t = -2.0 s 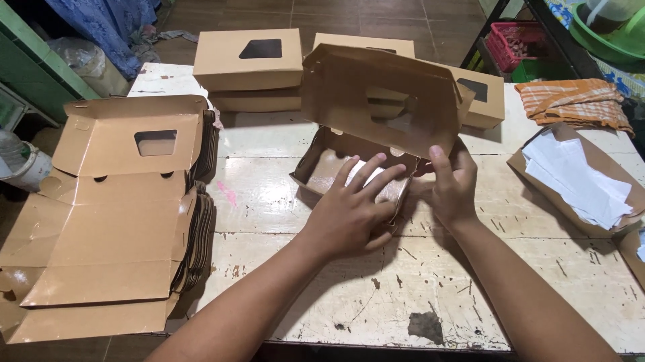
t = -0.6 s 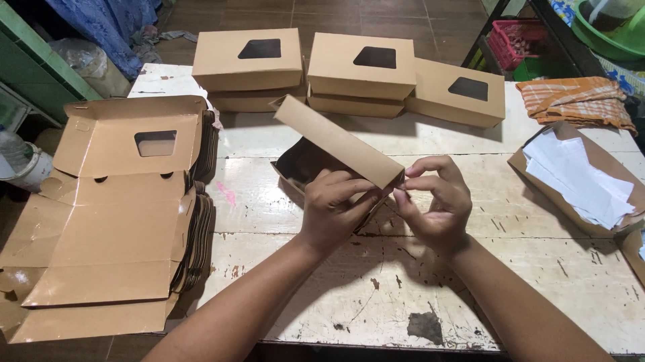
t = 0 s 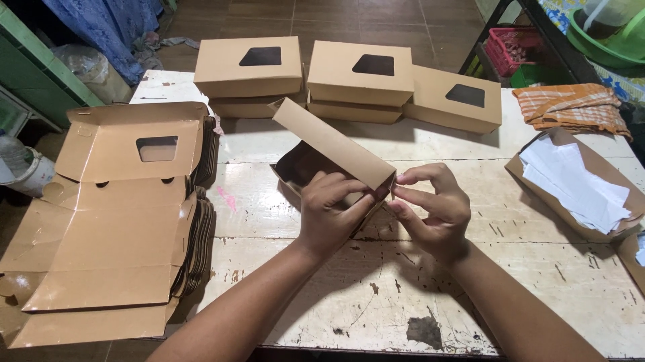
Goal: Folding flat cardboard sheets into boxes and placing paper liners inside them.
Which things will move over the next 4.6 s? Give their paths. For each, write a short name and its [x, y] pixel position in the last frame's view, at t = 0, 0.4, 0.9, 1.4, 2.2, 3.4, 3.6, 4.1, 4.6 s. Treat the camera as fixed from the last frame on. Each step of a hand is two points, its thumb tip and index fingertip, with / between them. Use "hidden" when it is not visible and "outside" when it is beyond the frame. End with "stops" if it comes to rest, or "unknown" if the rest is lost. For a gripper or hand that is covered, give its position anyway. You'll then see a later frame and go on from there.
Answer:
brown cardboard box with window: [331, 163] [331, 160] [332, 167] [361, 167] [389, 170] [425, 169] stops
left hand: [373, 192]/[371, 193] [372, 192]/[371, 192] [379, 198]/[379, 198] [352, 182]/[363, 168] [331, 148]/[320, 137] [371, 182]/[371, 175] [371, 186]/[371, 180] stops
right hand: [391, 202]/[394, 192] [390, 199]/[393, 189] [388, 197]/[396, 189] [407, 187]/[430, 188] [467, 144]/[471, 146] [393, 183]/[401, 189] [391, 185]/[398, 190] stops

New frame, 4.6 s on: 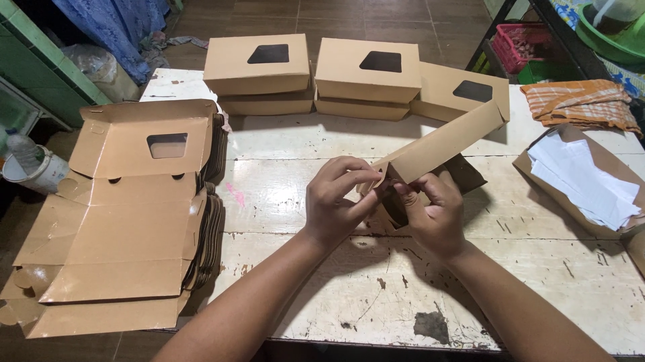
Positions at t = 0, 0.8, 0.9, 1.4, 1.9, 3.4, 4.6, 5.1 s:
brown cardboard box with window: [430, 164] [436, 165] [437, 165] [434, 164] [427, 161] [392, 168] [379, 159] [353, 163]
left hand: [381, 182]/[379, 178] [392, 187]/[390, 183] [392, 187]/[392, 183] [397, 191]/[388, 189] [381, 195]/[388, 156] [349, 169]/[352, 151] [328, 143]/[331, 145] [313, 156]/[314, 150]
right hand: [399, 183]/[405, 191] [399, 182]/[406, 190] [401, 181]/[406, 190] [399, 189]/[411, 197] [404, 181]/[416, 196] [415, 162]/[416, 147] [421, 183]/[423, 150] [570, 123]/[563, 119]

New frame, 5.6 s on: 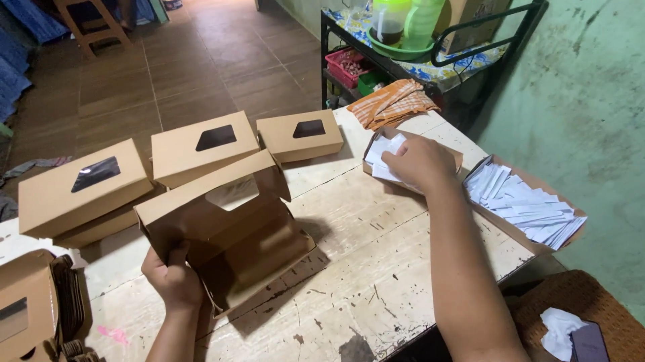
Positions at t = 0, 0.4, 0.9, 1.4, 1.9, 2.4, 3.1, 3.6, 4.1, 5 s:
brown cardboard box with window: [228, 231] [230, 231] [238, 229] [244, 220] [250, 221] [257, 222] [244, 232] [231, 227] [232, 229] [251, 231]
white paper liner sheet: [388, 156] [388, 154] [380, 115] [235, 264] [257, 251] [265, 255] [270, 267] [264, 265] [264, 267] [270, 267]
left hand: [186, 247]/[187, 245] [188, 246]/[190, 250] [191, 245]/[193, 245] [190, 238]/[200, 235] [201, 242]/[206, 238] [206, 241]/[213, 239] [198, 251]/[202, 244] [196, 239]/[186, 258] [194, 244]/[186, 260] [201, 250]/[202, 248]
right hand: [388, 158]/[397, 165] [393, 176]/[394, 165] [395, 132]/[396, 132] [255, 265]/[254, 261] [236, 323]/[249, 295] [232, 313]/[254, 306] [316, 226]/[316, 225] [524, 207]/[514, 185] [529, 211]/[515, 194] [539, 199]/[534, 188]

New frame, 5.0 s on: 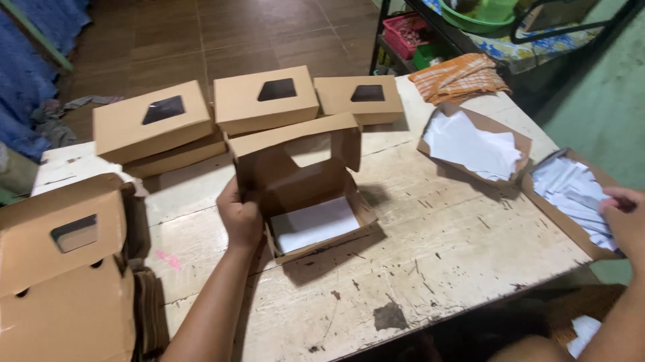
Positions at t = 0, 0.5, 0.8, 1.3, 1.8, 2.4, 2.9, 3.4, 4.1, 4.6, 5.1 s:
brown cardboard box with window: [300, 187] [290, 184] [291, 184] [291, 184] [299, 186] [305, 177] [303, 176] [301, 179] [305, 178] [312, 176] [315, 165]
white paper liner sheet: [314, 224] [311, 224] [313, 224] [312, 224] [314, 222] [307, 216] [299, 204] hidden hidden hidden hidden
small folded white paper strip: hidden [621, 201] [612, 188] [596, 191] [354, 179] [323, 197] [322, 195] hidden hidden hidden hidden
left hand: [252, 197]/[254, 195] [248, 195]/[242, 204] [249, 198]/[242, 206] [248, 194]/[239, 206] [255, 196]/[259, 183] [255, 170]/[258, 176] [253, 168]/[256, 169] [279, 200]/[257, 150] [291, 218]/[270, 160] [309, 221]/[288, 155] [292, 195]/[278, 173]
right hand: [603, 205]/[600, 192] [608, 197]/[600, 184] [608, 177]/[602, 159] [587, 189]/[580, 182] [364, 184]/[358, 186] [339, 187]/[351, 195] [352, 193]/[350, 167] [343, 209]/[332, 148] [336, 211]/[335, 163] [317, 206]/[301, 169] [334, 194]/[320, 153]

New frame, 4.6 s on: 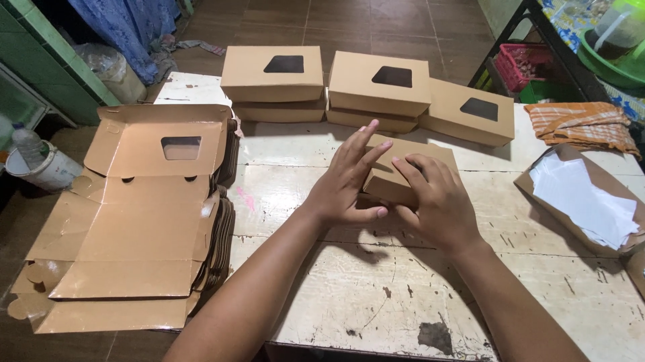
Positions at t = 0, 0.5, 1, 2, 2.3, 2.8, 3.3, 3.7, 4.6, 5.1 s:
brown cardboard box with window: [405, 171] [408, 162] [426, 172] [428, 169] [423, 169] [412, 178] [401, 169] [410, 177] stops
left hand: [390, 213]/[393, 142] [376, 182]/[369, 158] [376, 192]/[377, 186] [375, 190]/[376, 186] [374, 181]/[364, 184] [376, 175]/[366, 137] [348, 172]/[354, 127] [359, 178]/[371, 155] [362, 186]/[371, 170] [363, 187]/[374, 173]
right hand: [395, 202]/[394, 161] [416, 197]/[419, 152] [402, 203]/[407, 161] [398, 198]/[404, 164] [388, 209]/[399, 166] [439, 162]/[459, 142] [442, 180]/[460, 145] [450, 191]/[462, 176] [434, 187]/[464, 183] [428, 183]/[460, 185]

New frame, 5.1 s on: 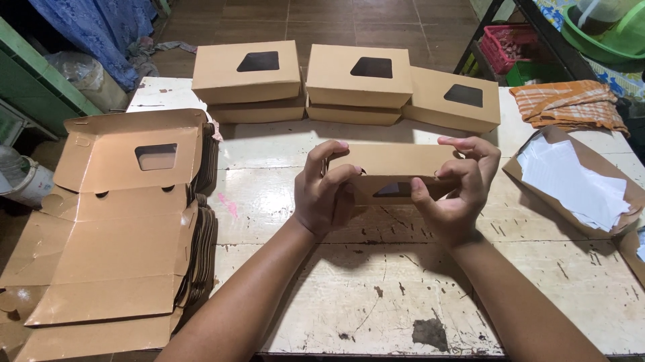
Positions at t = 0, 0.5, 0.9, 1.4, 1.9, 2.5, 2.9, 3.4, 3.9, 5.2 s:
brown cardboard box with window: [395, 175] [388, 175] [378, 201] [486, 47] [458, 74] [412, 92] stops
flat cardboard box blank with window: [114, 220] [114, 220] [114, 220] [114, 220] [114, 220] [114, 220] [114, 220] [114, 220] [136, 220] [4, 231]
left hand: [346, 185]/[355, 170] [344, 172]/[349, 142] [337, 154]/[347, 145] [341, 159]/[354, 163] [341, 164]/[354, 166] [345, 165]/[356, 168] [357, 196]/[366, 185] [185, 182]/[228, 157] [167, 131]/[164, 117] outside
right hand: [411, 178]/[444, 178] [384, 191]/[396, 142] [394, 249]/[377, 173] [469, 124]/[482, 30] [454, 111]/[448, 51] [356, 189]/[361, 171] [366, 195]/[363, 182] [369, 192]/[364, 184] stops

